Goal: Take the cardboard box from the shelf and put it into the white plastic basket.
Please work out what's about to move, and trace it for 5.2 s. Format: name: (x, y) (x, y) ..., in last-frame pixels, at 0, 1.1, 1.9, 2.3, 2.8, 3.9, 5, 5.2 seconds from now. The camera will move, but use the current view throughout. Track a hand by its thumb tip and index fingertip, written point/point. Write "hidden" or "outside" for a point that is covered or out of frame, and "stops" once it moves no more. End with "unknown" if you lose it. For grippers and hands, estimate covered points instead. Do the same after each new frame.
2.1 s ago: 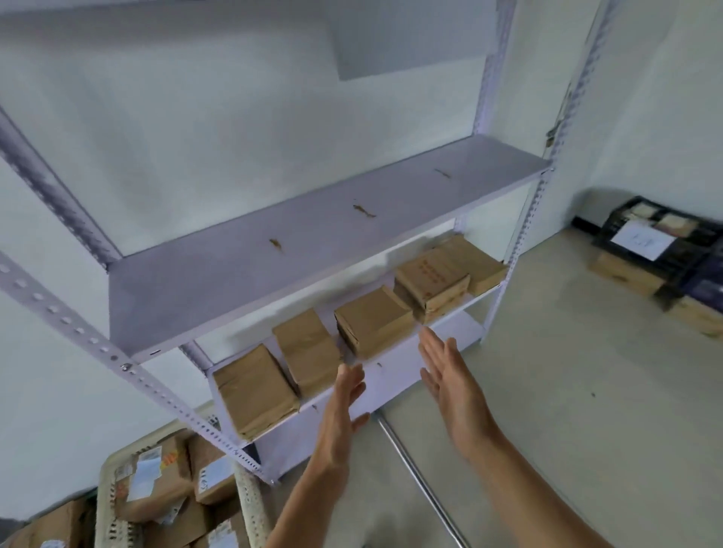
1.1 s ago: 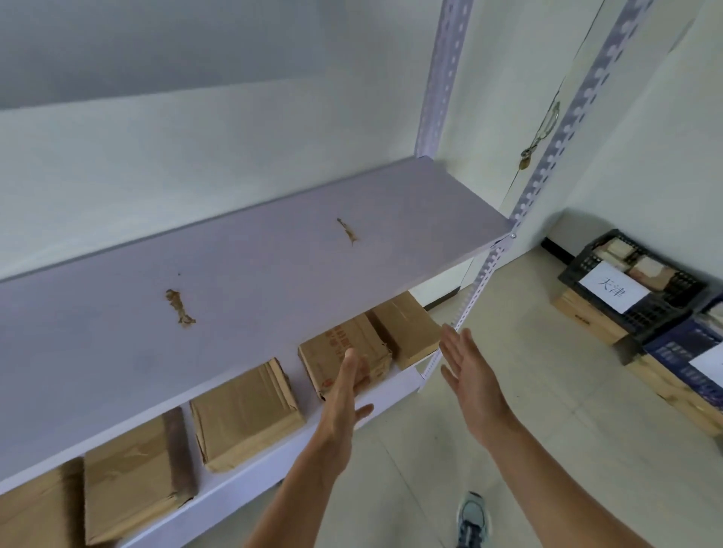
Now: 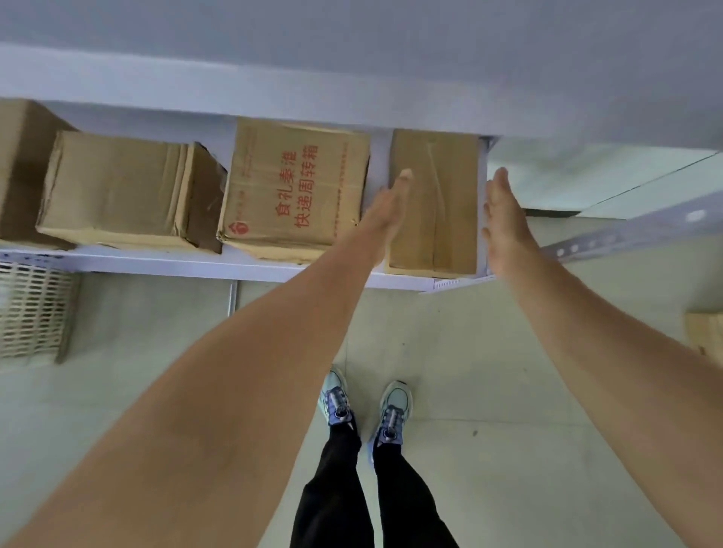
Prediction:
long taped cardboard box: (435, 203) (466, 153) (443, 221) (428, 232) (454, 211) hidden outside outside
left hand: (409, 171)/(390, 191) (376, 136)/(427, 155) (378, 173)/(420, 192) (373, 217)/(406, 225) (363, 214)/(400, 198) unknown
right hand: (499, 167)/(484, 187) (545, 172)/(498, 156) (522, 204)/(459, 204) (493, 230)/(451, 223) (537, 235)/(487, 212) unknown

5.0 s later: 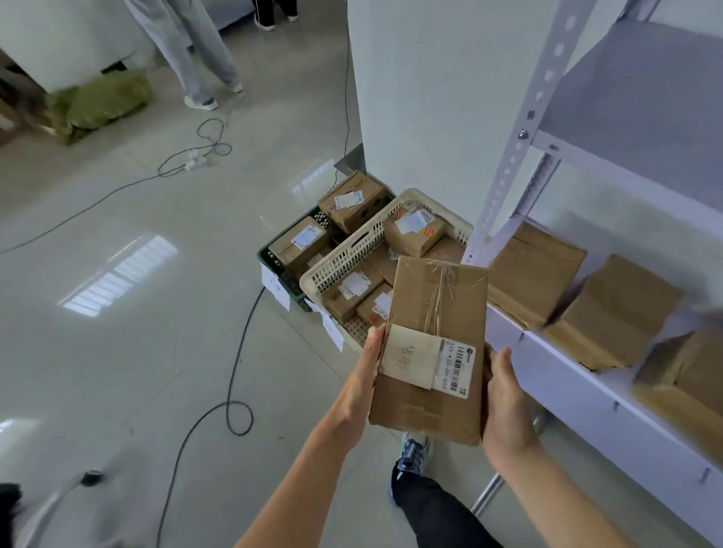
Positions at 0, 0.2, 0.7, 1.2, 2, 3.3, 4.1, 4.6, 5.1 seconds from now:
long taped cardboard box: (433, 348) (399, 304) (370, 268) (375, 267) (377, 261) (374, 269) stops
left hand: (376, 325)/(395, 322) (351, 272)/(376, 280) (353, 232)/(355, 252) (364, 245)/(362, 255) (368, 257)/(363, 258) (503, 296)/(529, 303) outside outside outside
right hand: (499, 345)/(453, 337) (451, 298)/(419, 293) (392, 261)/(384, 268) (388, 265)/(383, 272) (391, 259)/(384, 267) (672, 435)/(648, 378) outside outside outside

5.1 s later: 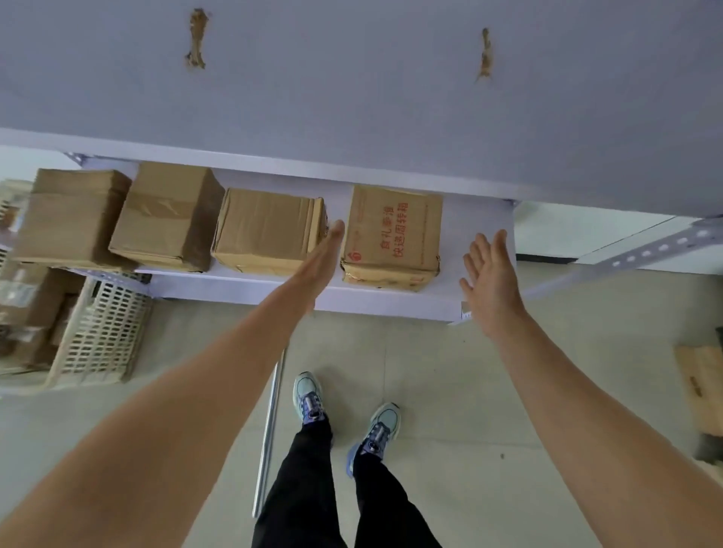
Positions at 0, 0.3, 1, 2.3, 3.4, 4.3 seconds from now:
cardboard box with red print: (392, 236) (392, 236) (402, 207) (399, 236) (304, 344) outside
left hand: (338, 218)/(347, 226) (353, 194)/(377, 210) (327, 174)/(361, 190) (339, 218)/(369, 224) (162, 365)/(232, 330) outside
right hand: (498, 230)/(476, 236) (473, 208)/(460, 225) (485, 207)/(445, 214) (465, 243)/(437, 241) (414, 355)/(363, 325) outside

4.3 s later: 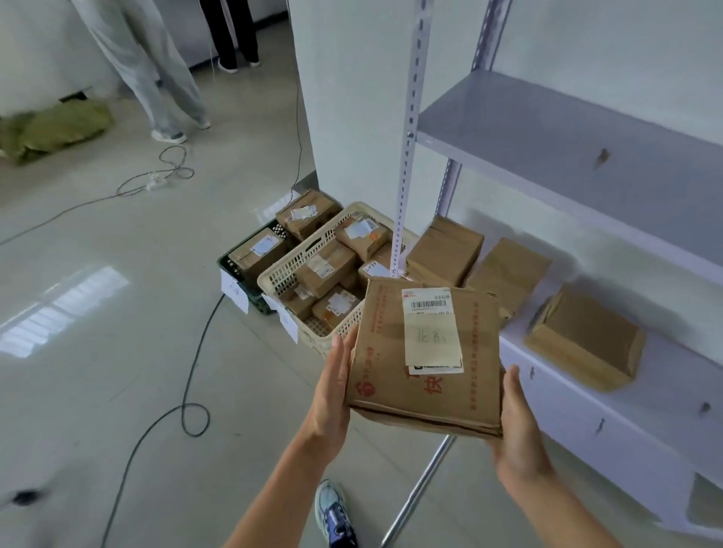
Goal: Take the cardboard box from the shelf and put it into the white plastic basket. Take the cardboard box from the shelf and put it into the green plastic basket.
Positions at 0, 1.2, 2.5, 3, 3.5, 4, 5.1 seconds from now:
cardboard box with red print: (428, 356) (329, 259) (349, 281) stops
left hand: (345, 331)/(370, 319) (304, 239)/(311, 244) (339, 257)/(335, 271) (338, 260)/(339, 272) (337, 240)/(343, 252) (330, 177)/(350, 191) (535, 245)/(533, 270)
right hand: (509, 362)/(467, 347) (354, 256)/(347, 272) (363, 286)/(361, 296) (352, 279)/(363, 297) (362, 261)/(369, 266) (377, 214)/(390, 215) (679, 354)/(674, 350)

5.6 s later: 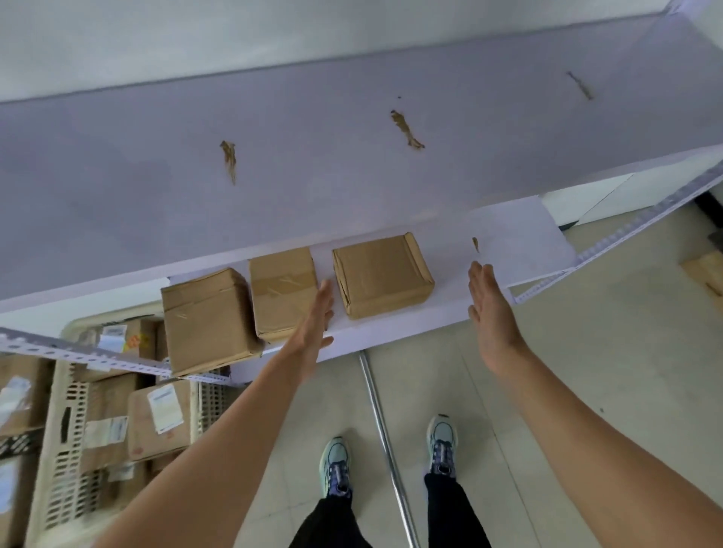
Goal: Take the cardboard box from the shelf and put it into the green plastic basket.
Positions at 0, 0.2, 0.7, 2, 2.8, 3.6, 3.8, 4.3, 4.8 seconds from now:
wide plain cardboard box: (382, 275) (382, 275) (382, 275) (388, 268) (389, 280) (384, 306) (343, 359) outside outside
left hand: (326, 282)/(330, 287) (338, 274)/(333, 283) (339, 250)/(329, 269) (331, 274)/(344, 279) (338, 286)/(365, 281) (307, 344)/(330, 319) (252, 414)/(285, 373) outside outside
right hand: (485, 268)/(473, 263) (472, 256)/(462, 258) (438, 231)/(429, 245) (451, 251)/(420, 262) (446, 268)/(419, 272) (461, 285)/(423, 286) (426, 326)/(387, 328) outside/(152, 544) outside

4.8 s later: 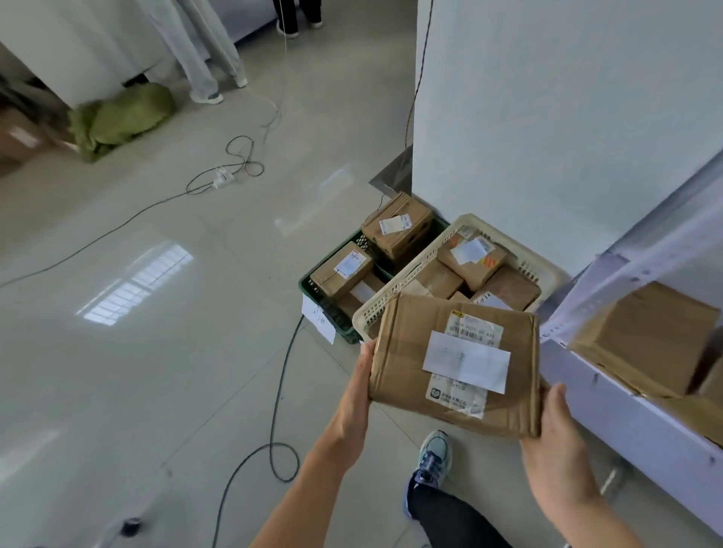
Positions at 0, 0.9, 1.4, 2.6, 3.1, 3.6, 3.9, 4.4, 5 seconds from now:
wide plain cardboard box: (455, 364) (335, 262) (355, 272) (360, 273) (356, 274) (360, 277) (364, 279) (356, 270) (356, 270)
left hand: (366, 342)/(394, 332) (292, 268)/(313, 282) (324, 275)/(337, 293) (331, 265)/(345, 291) (329, 267)/(341, 289) (333, 267)/(349, 288) (336, 271)/(351, 294) (328, 232)/(335, 249) (381, 199)/(403, 211)
right hand: (550, 380)/(507, 357) (365, 230)/(365, 248) (374, 241)/(383, 258) (369, 242)/(385, 261) (369, 251)/(378, 269) (367, 252)/(385, 267) (369, 254)/(388, 268) (387, 220)/(402, 229) (482, 266)/(501, 258)

